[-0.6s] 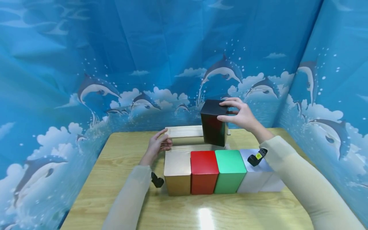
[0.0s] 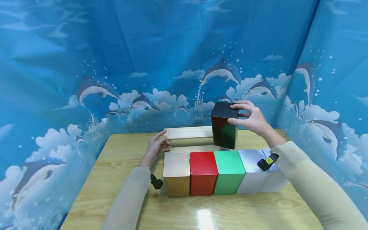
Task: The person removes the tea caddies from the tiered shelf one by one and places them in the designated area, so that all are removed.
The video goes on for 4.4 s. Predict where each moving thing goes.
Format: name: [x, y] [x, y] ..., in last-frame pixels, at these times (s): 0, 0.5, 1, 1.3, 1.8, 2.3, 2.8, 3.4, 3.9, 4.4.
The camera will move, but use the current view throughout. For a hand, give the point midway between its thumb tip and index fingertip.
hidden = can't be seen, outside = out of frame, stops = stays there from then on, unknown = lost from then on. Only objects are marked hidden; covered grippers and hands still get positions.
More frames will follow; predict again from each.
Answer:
black tea caddy: [224, 125] [234, 124] [244, 122] [254, 122] [270, 120] [288, 120] [304, 126] [312, 138] [313, 151] [311, 162]
right hand: [230, 113] [241, 112] [254, 111] [264, 110] [283, 109] [304, 110] [322, 116] [334, 129] [332, 141] [325, 151]

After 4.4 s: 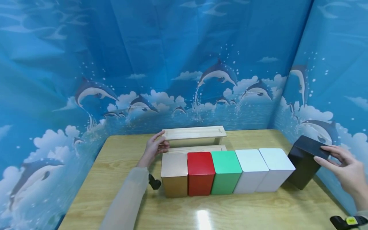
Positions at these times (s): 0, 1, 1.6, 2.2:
black tea caddy: [306, 162] [303, 176] stops
right hand: [320, 150] [317, 163] [317, 168] [316, 167]

